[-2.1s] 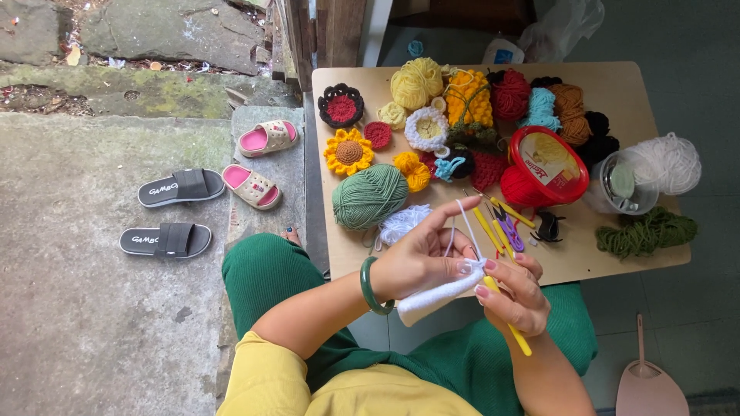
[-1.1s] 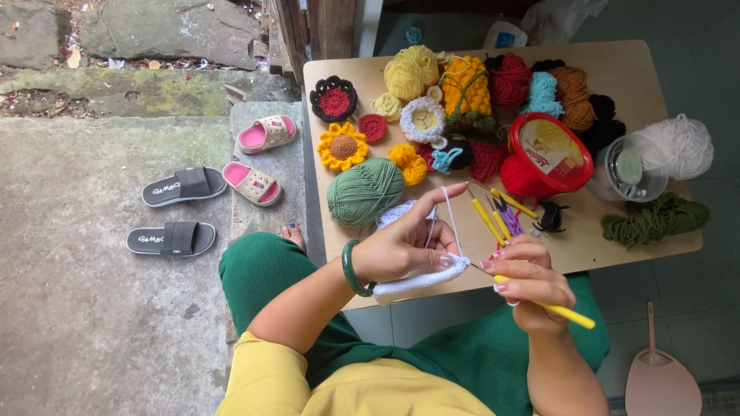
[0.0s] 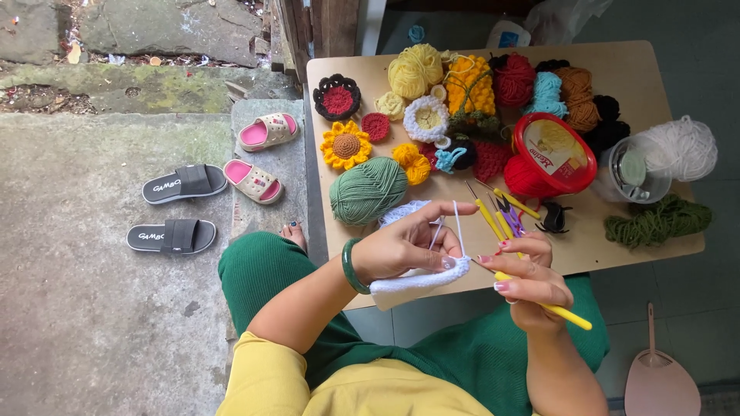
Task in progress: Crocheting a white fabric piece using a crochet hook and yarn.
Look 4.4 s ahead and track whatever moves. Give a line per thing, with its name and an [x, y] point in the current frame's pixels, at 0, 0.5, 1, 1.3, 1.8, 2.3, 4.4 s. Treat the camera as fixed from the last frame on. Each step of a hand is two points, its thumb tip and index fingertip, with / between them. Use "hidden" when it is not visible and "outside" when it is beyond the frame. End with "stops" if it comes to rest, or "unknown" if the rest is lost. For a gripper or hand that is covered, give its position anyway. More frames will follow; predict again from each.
yellow-handled crochet hook: [536, 299] [537, 277] [512, 241] [507, 221] [512, 208] [489, 170] hidden
white crocheted fabric piece: [421, 282] [430, 286] [433, 265] [449, 253] [473, 245] [470, 233] [525, 169]
left hand: [450, 268]/[474, 207] [459, 269]/[479, 226] [466, 239]/[470, 225] [459, 219]/[460, 212] [467, 215]/[463, 219] [446, 189]/[444, 188] unknown
right hand: [510, 305]/[494, 299] [516, 286]/[500, 276] [489, 235]/[480, 221] [437, 267]/[470, 231] [478, 230]/[499, 212] [489, 222]/[499, 213] [504, 177]/[504, 172]

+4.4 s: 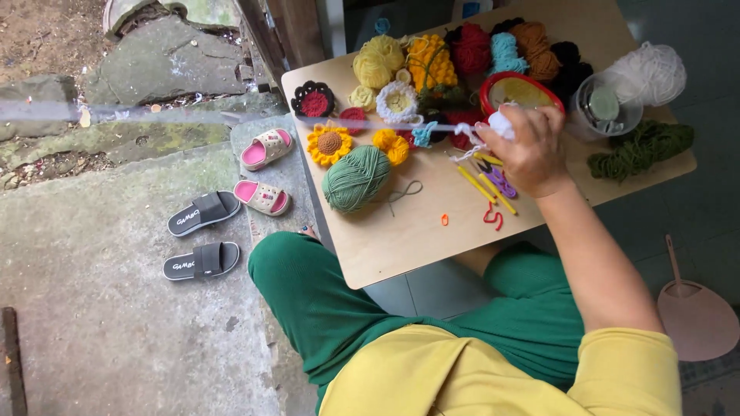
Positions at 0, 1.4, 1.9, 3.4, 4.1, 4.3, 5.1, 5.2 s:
yellow-handled crochet hook: hidden [523, 145] [498, 182] [541, 262] [535, 254] [533, 271] [522, 296] [522, 299]
white crocheted fabric piece: [499, 125] [397, 154] [456, 222] [471, 286] [448, 289] [447, 291] [458, 284] [459, 285]
right hand: [482, 137]/[481, 132] [521, 186]/[504, 163] [479, 192]/[474, 187] [499, 250]/[503, 247] [499, 254]/[496, 259] [491, 267]/[488, 269] [478, 282]/[481, 282] [478, 284]/[481, 284]

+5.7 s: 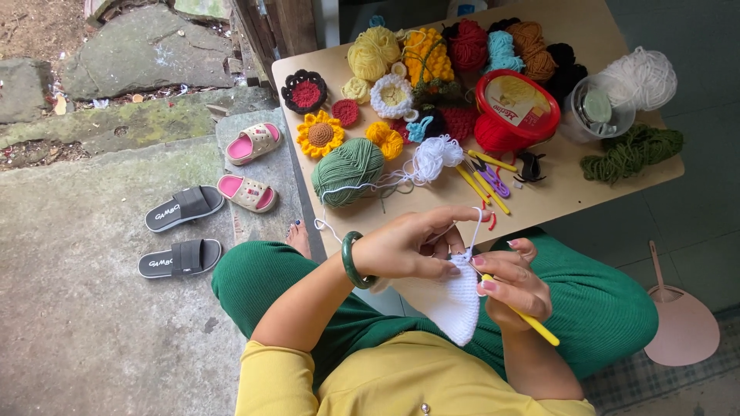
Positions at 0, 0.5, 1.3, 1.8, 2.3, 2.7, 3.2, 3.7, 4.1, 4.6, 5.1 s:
yellow-handled crochet hook: [516, 307] [503, 304] [522, 303] [534, 292] [535, 280] [508, 301] [542, 286] [542, 288] [546, 279] [536, 269] [528, 279]
white crocheted fabric piece: [447, 297] [455, 289] [454, 290] [433, 282] [439, 288] [443, 286] [437, 289] [421, 301] [422, 298] [433, 283] [442, 272]
left hand: [452, 270]/[482, 216] [456, 262]/[485, 219] [464, 278]/[498, 214] [445, 263]/[479, 204] [452, 267]/[486, 221] [474, 277]/[506, 226] [445, 265]/[482, 227] [436, 274]/[479, 248] [437, 274]/[481, 249] [441, 262]/[476, 232] [437, 261]/[470, 232]
right hand: [475, 288]/[480, 291] [482, 288]/[479, 281] [497, 296]/[495, 294] [508, 292]/[503, 285] [516, 277]/[499, 268] [488, 286]/[487, 292] [518, 290]/[510, 279] [522, 294]/[513, 297] [533, 288]/[515, 285] [521, 275]/[499, 265] [506, 282]/[490, 270]

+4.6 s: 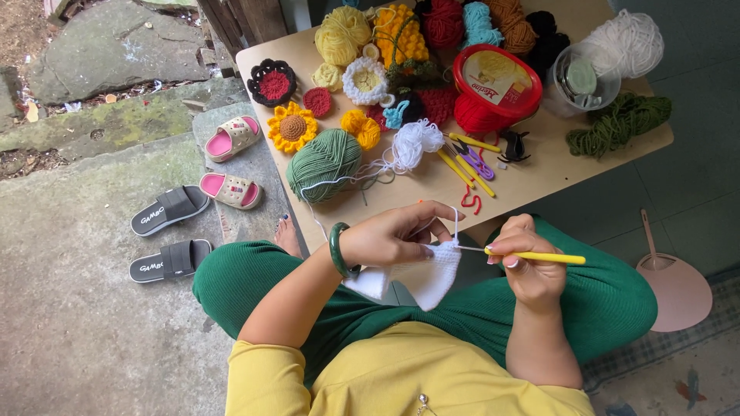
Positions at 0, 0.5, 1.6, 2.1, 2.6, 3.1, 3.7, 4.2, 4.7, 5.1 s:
yellow-handled crochet hook: [525, 254] [517, 266] [504, 282] [507, 269] [495, 264] [520, 263] [520, 264] [492, 284] [504, 288] [529, 281]
white crocheted fabric piece: [421, 275] [430, 264] [432, 259] [429, 270] [436, 274] [430, 274] [432, 272] [432, 264] [454, 271] [447, 282]
left hand: [428, 253]/[462, 220] [424, 252]/[456, 220] [423, 254]/[452, 221] [422, 250]/[455, 215] [434, 259]/[466, 224] [429, 259]/[462, 231] [426, 257]/[460, 230] [424, 248]/[454, 214] [474, 263]/[489, 217] [460, 268]/[484, 218]
right hand: [509, 262]/[488, 251] [494, 271]/[479, 258] [471, 278]/[464, 268] [477, 278]/[465, 259] [473, 271]/[459, 255] [503, 275]/[481, 266] [503, 278]/[482, 268] [463, 289]/[459, 271] [487, 276]/[485, 270] [508, 294]/[493, 278]

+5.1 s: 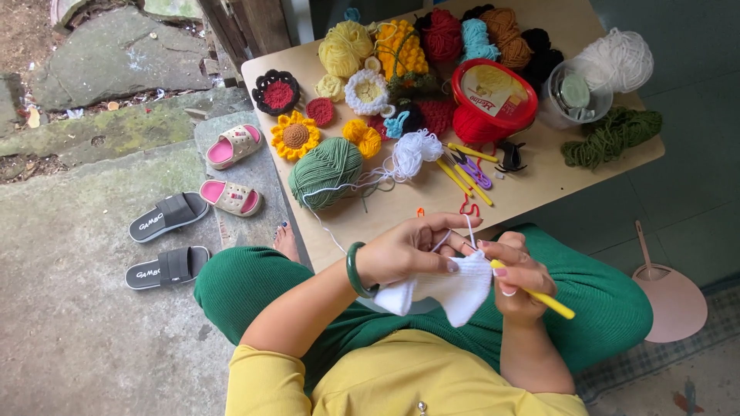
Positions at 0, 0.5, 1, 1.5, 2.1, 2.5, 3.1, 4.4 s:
yellow-handled crochet hook: [526, 285] [536, 284] [501, 282] [534, 276] [539, 288] [541, 284] [506, 284] [501, 296]
white crocheted fabric piece: [446, 287] [432, 278] [436, 276] [444, 287] [432, 289] [431, 291] [444, 280] [398, 302]
left hand: [458, 273]/[482, 224] [440, 262]/[466, 225] [446, 258]/[470, 230] [451, 273]/[478, 237] [438, 274]/[469, 249] [435, 276]/[469, 253] [441, 270]/[467, 246] [436, 257]/[459, 235]
right hand: [506, 298]/[490, 282] [517, 298]/[498, 283] [474, 280]/[467, 267] [521, 289]/[503, 274] [515, 299]/[499, 292] [521, 300]/[501, 290] [487, 294]/[472, 282] [471, 296]/[467, 284]

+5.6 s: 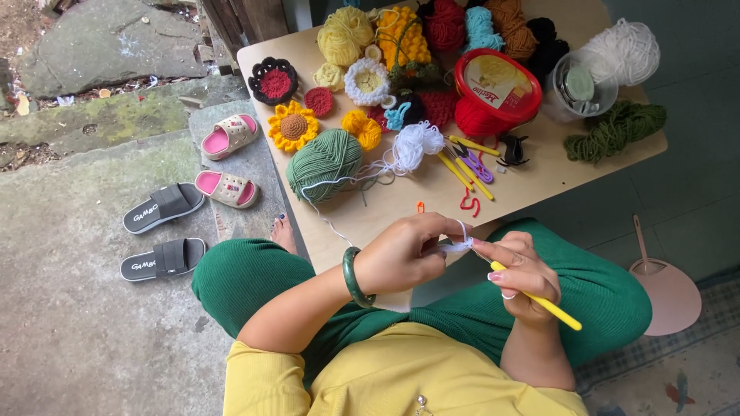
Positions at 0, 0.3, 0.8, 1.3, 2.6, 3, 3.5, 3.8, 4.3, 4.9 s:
yellow-handled crochet hook: [530, 290] [539, 284] [522, 289] [544, 273] [523, 250] [561, 227] [553, 210] [529, 203] [492, 213] [475, 230]
white crocheted fabric piece: [430, 263] [431, 264] [430, 282] [482, 275] [443, 245] [495, 162] [425, 242] [428, 262] [429, 274] [407, 269]
left hand: [442, 253]/[466, 231] [443, 255]/[466, 237] [454, 265]/[471, 247] [467, 265]/[491, 229] [443, 235]/[450, 188] [460, 234]/[466, 191] [408, 199]/[403, 188] [440, 239]/[454, 207] [432, 215]/[425, 203] [426, 214]/[417, 198]
right hand: [502, 300]/[488, 281] [519, 300]/[499, 282] [495, 301]/[481, 281] [529, 291]/[505, 277] [498, 247]/[488, 236] [541, 215]/[531, 199] [537, 221]/[508, 221] [529, 217]/[506, 217] [490, 220]/[480, 215] [457, 220]/[445, 223]

